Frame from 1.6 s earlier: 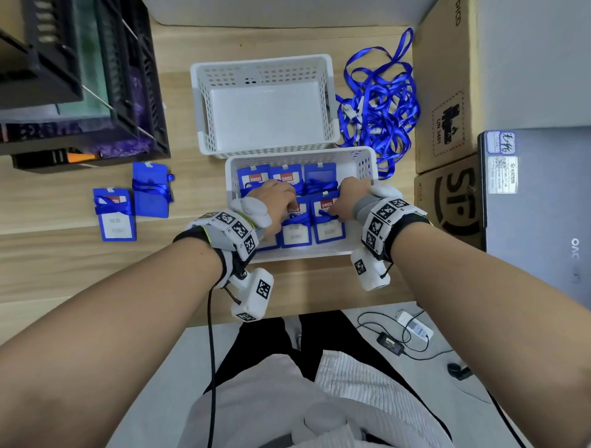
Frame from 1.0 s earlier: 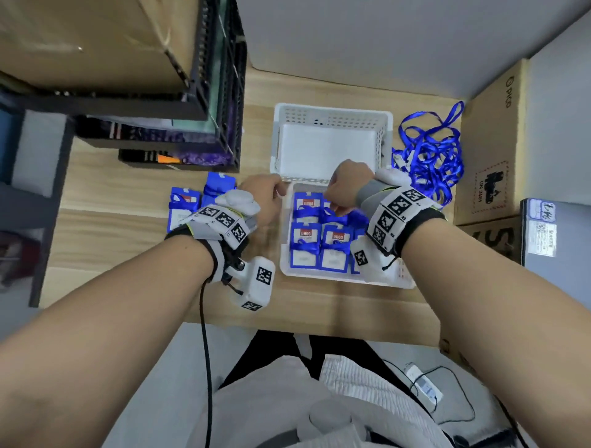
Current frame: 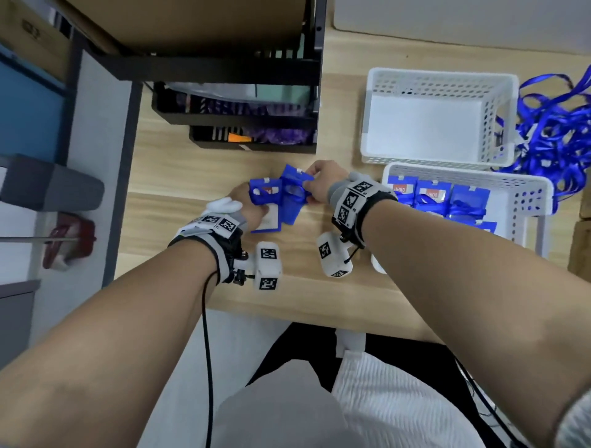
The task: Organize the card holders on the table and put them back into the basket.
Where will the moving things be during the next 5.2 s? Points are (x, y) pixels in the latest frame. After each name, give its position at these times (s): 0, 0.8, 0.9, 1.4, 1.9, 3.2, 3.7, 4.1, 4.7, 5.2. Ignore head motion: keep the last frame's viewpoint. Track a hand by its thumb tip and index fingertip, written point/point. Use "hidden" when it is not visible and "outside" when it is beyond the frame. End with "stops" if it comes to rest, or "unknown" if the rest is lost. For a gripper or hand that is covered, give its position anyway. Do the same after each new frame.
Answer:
blue card holder with white card: (266, 203) (451, 181) (459, 191) (460, 198) (466, 201) (481, 204) (514, 247) (499, 257) (470, 258) (470, 258)
plain blue card holder: (294, 193) (512, 185) (526, 195) (511, 209) (513, 218) (516, 209) stops
white basket of card holders: (464, 217) (464, 217) (464, 217) (464, 217) (464, 217) (464, 217) (464, 217) (464, 217) (436, 234) (421, 239)
left hand: (267, 206)/(262, 191) (441, 186)/(441, 179) (449, 196)/(448, 190) (452, 201)/(450, 198) (462, 201)/(452, 197) (480, 208)/(472, 197) (477, 220)/(469, 207) (435, 200)/(441, 199) (358, 191)/(353, 175) (464, 138)/(456, 119)
right hand: (306, 184)/(304, 179) (544, 165)/(535, 162) (553, 177)/(540, 174) (533, 191)/(523, 188) (512, 204)/(532, 199) (516, 162)/(513, 175) (520, 222)/(515, 219) (503, 227)/(506, 223) (522, 206)/(540, 186) (538, 164)/(581, 114)

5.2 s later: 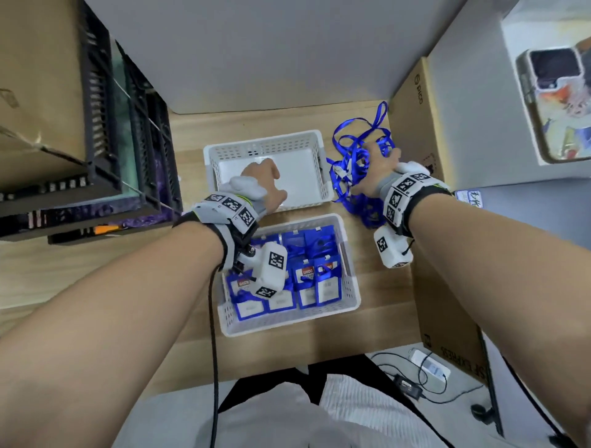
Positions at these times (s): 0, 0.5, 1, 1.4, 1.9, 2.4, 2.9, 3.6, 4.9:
white basket of card holders: (287, 274) (287, 274) (287, 274) (287, 274) (287, 274) (287, 274) (287, 274) (287, 274) (347, 205)
white perforated basket: (268, 173) (268, 173) (268, 173) (268, 173) (268, 173) (268, 173) (256, 165) (220, 129) (222, 130)
bunch of blue lanyards: (360, 168) (363, 157) (354, 160) (280, 96) (269, 158) (270, 179) (229, 138) stops
left hand: (282, 191)/(274, 177) (300, 192)/(296, 181) (311, 183)/(302, 161) (306, 144)/(294, 106) (242, 167)/(239, 160) (230, 178)/(231, 147) (207, 191)/(198, 187) (213, 183)/(199, 165) (300, 223)/(291, 221)
right hand: (351, 193)/(368, 150) (339, 201)/(348, 159) (346, 152)/(353, 140) (269, 92)/(261, 71) (277, 156)/(280, 145) (276, 152)/(278, 122) (314, 167)/(318, 159) (289, 186)/(298, 170) (376, 177)/(397, 160)

